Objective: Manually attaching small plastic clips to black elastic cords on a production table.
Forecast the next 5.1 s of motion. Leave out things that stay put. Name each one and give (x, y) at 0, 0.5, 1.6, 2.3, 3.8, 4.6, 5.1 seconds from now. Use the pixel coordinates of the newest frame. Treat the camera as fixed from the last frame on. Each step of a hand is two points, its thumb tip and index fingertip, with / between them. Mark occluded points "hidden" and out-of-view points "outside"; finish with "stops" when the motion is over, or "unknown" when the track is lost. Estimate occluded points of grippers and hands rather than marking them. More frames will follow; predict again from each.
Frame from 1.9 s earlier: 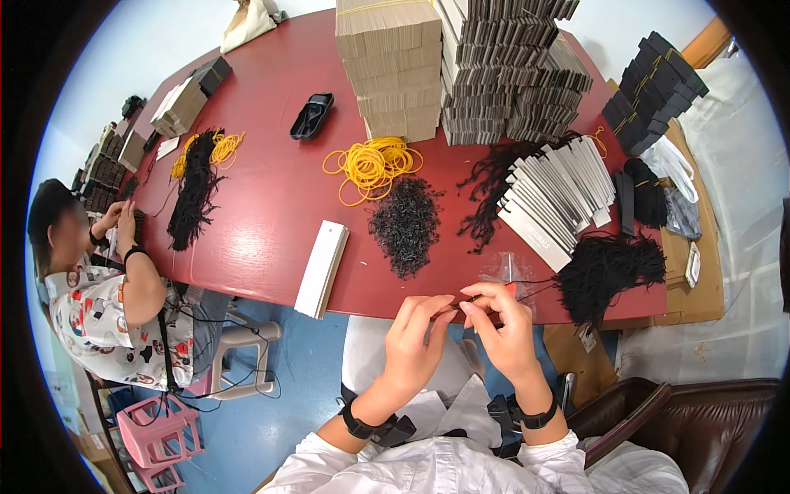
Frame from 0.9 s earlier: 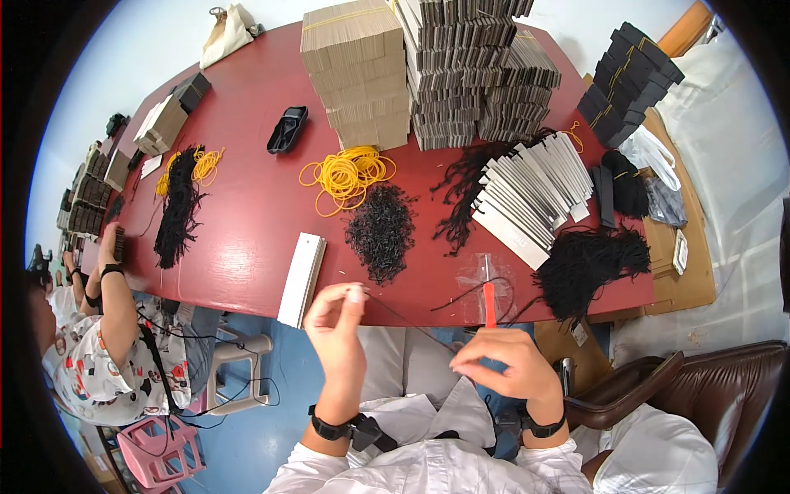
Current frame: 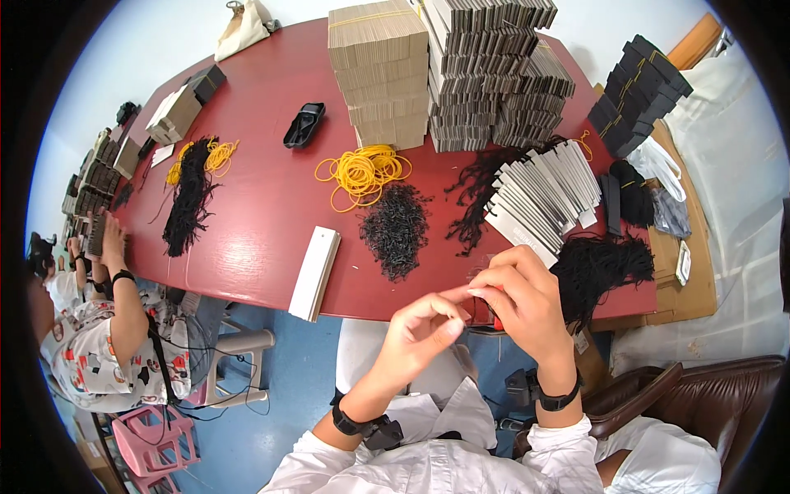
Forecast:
black elastic cord: (470, 296) (448, 284) (461, 295) hidden (478, 366) (484, 376) (479, 366)
black elastic cord: (481, 317) (462, 293) (457, 301) (464, 296) stops
left hand: (462, 325)/(462, 326) (412, 271)/(420, 274) (436, 299)/(434, 293) (422, 301)/(422, 296) (479, 371)/(477, 370) (480, 377)/(477, 379) (480, 380)/(475, 381)
right hand: (479, 289)/(485, 282) (483, 306)/(490, 300) (491, 295)/(498, 284) (531, 295)/(543, 288) (487, 375)/(492, 362) (486, 381)/(489, 368) (486, 382)/(488, 370)

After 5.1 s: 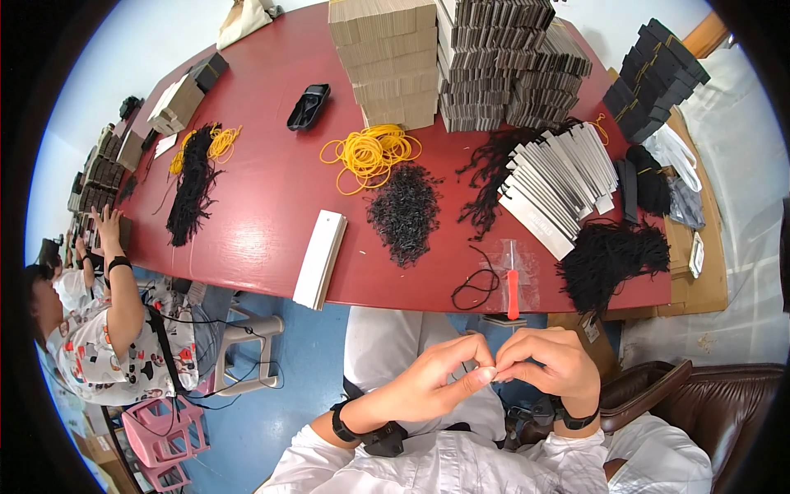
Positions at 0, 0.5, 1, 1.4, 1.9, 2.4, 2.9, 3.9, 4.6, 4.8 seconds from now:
black elastic cord: (491, 358) (486, 348) (482, 339) (475, 355) (474, 367) (472, 370) (471, 368) (466, 345) stops
left hand: (492, 374)/(486, 374) (490, 368)/(490, 368) (474, 346)/(481, 344) (486, 373)/(483, 364) (484, 382)/(482, 372) (481, 382)/(479, 375) (481, 379)/(481, 372) (472, 342)/(473, 334) (475, 345)/(473, 336) (471, 339)/(470, 330)
right hand: (498, 375)/(500, 363) (499, 371)/(505, 360) (493, 353)/(502, 345) (492, 363)/(497, 353) (494, 368)/(497, 362) (491, 369)/(496, 361) (489, 369)/(497, 356) (489, 342)/(495, 332) stops

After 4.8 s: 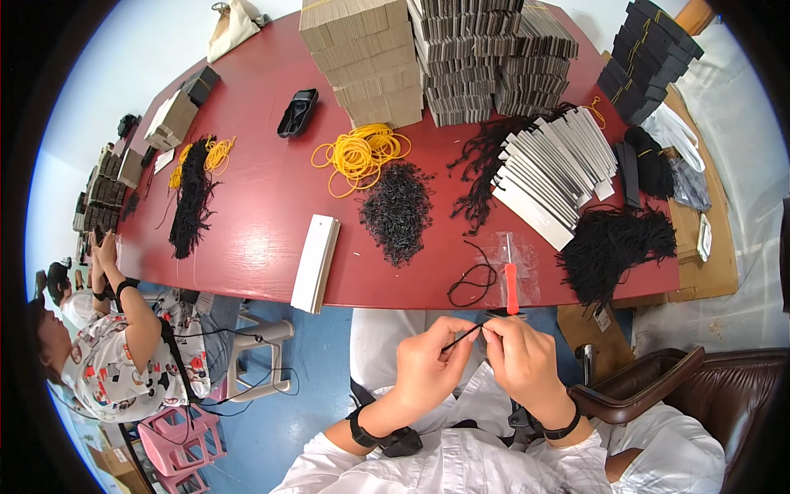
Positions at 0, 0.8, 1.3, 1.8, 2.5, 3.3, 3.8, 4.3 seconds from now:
left hand: (470, 336)/(468, 327) (474, 334)/(476, 326) (475, 333)/(475, 325) (478, 339)/(478, 330) (477, 338)/(475, 327) (476, 338)/(481, 338) (479, 336)/(480, 334) (482, 346)/(481, 345)
right hand: (487, 334)/(493, 326) (491, 341)/(498, 331) (491, 334)/(501, 327) (493, 340)/(499, 332) (487, 336)/(497, 329) (494, 341)/(495, 331) (495, 343)/(493, 325) (502, 353)/(501, 341)

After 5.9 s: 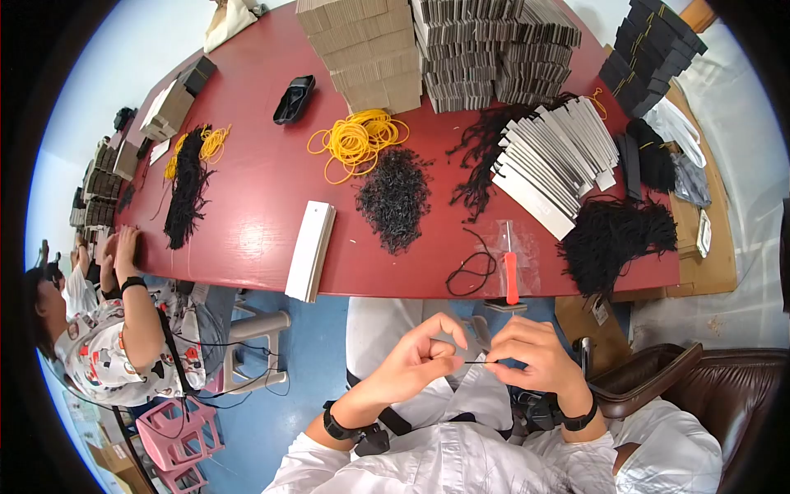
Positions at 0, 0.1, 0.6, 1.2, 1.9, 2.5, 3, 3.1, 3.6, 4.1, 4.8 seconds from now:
black elastic cord: (475, 362) (474, 367) (476, 362) (475, 365) (516, 351) (513, 328) (511, 329) (511, 329) (503, 338) (503, 340) (516, 349)
white card tag: hidden hidden hidden hidden hidden hidden (510, 313) (509, 315) (502, 344) (507, 348) (507, 358)
left hand: (460, 361)/(462, 346) (457, 367)/(457, 354) (440, 363)/(452, 351) (422, 337)/(435, 319) (481, 333)/(478, 319) (489, 318)/(500, 313) (488, 317)/(501, 311) (490, 316)/(500, 310) (493, 340)/(498, 335) (501, 344)/(501, 333) (501, 351)/(496, 346)
right hand: (490, 365)/(494, 359) (490, 369)/(492, 365) (492, 375)/(487, 353) (510, 370)/(514, 364) (545, 364)/(548, 363) (518, 337)/(519, 336) (514, 338)/(515, 337) (514, 339)/(514, 337) (509, 341)/(509, 339) (506, 344)/(505, 342) (520, 366)/(517, 363)

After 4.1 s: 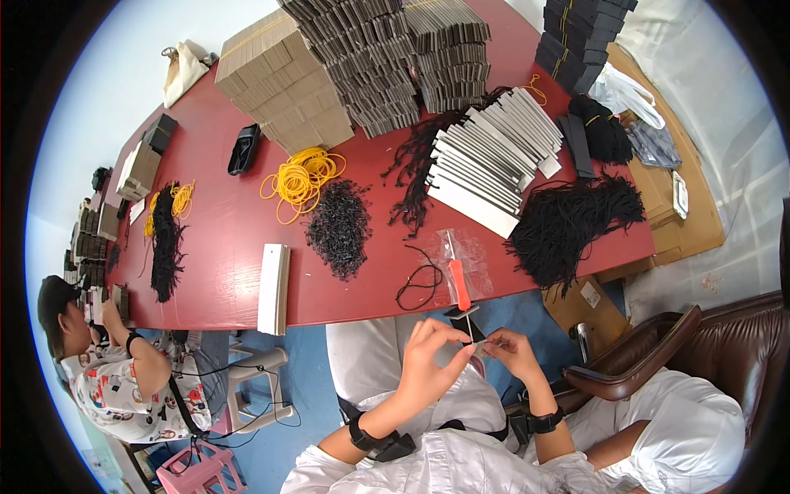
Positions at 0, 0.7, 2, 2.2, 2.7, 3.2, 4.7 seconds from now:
black elastic cord: (476, 343) (487, 351) (484, 352) (483, 353) (481, 365) hidden (409, 228)
white card tag: (474, 352) (476, 362) (469, 350) (475, 346) (471, 360) (465, 378) (459, 207)
left hand: (468, 348)/(465, 338) (468, 355)/(462, 351) (467, 365)/(465, 359) (467, 364)/(466, 359) (472, 379)/(475, 373) (457, 378)/(478, 372) (391, 269)/(387, 261)
right hand: (486, 347)/(485, 345) (498, 367)/(494, 364) (481, 366)/(488, 361) (481, 365)/(487, 361) (478, 376)/(483, 368) (466, 391)/(464, 385) (474, 217)/(484, 207)

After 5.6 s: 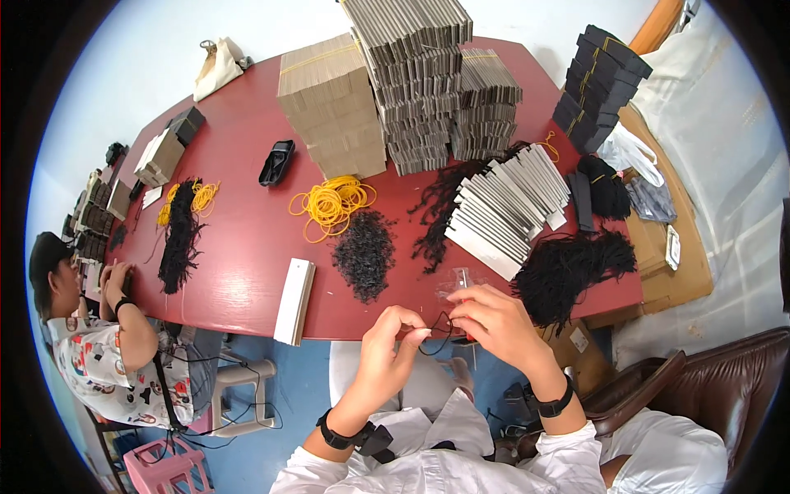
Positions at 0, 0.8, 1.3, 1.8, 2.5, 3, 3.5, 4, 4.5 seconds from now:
black elastic cord: (437, 333) (462, 370) (541, 363) (506, 357) (488, 354) (462, 335) (450, 327) stops
small black plastic clip: hidden hidden hidden hidden hidden (421, 305) (442, 319) (441, 322) (441, 326)
left hand: (422, 329)/(418, 326) (407, 351)/(407, 342) (388, 290)/(381, 284) (386, 281)/(379, 280) (386, 276)/(385, 276) (412, 307)/(411, 304) (428, 326)/(427, 319) stops
right hand: (461, 320)/(457, 311) (508, 380)/(500, 377) (542, 381)/(546, 372) (507, 369)/(512, 363) (488, 364)/(494, 359) (470, 335)/(470, 337) (452, 333)/(455, 334) stops

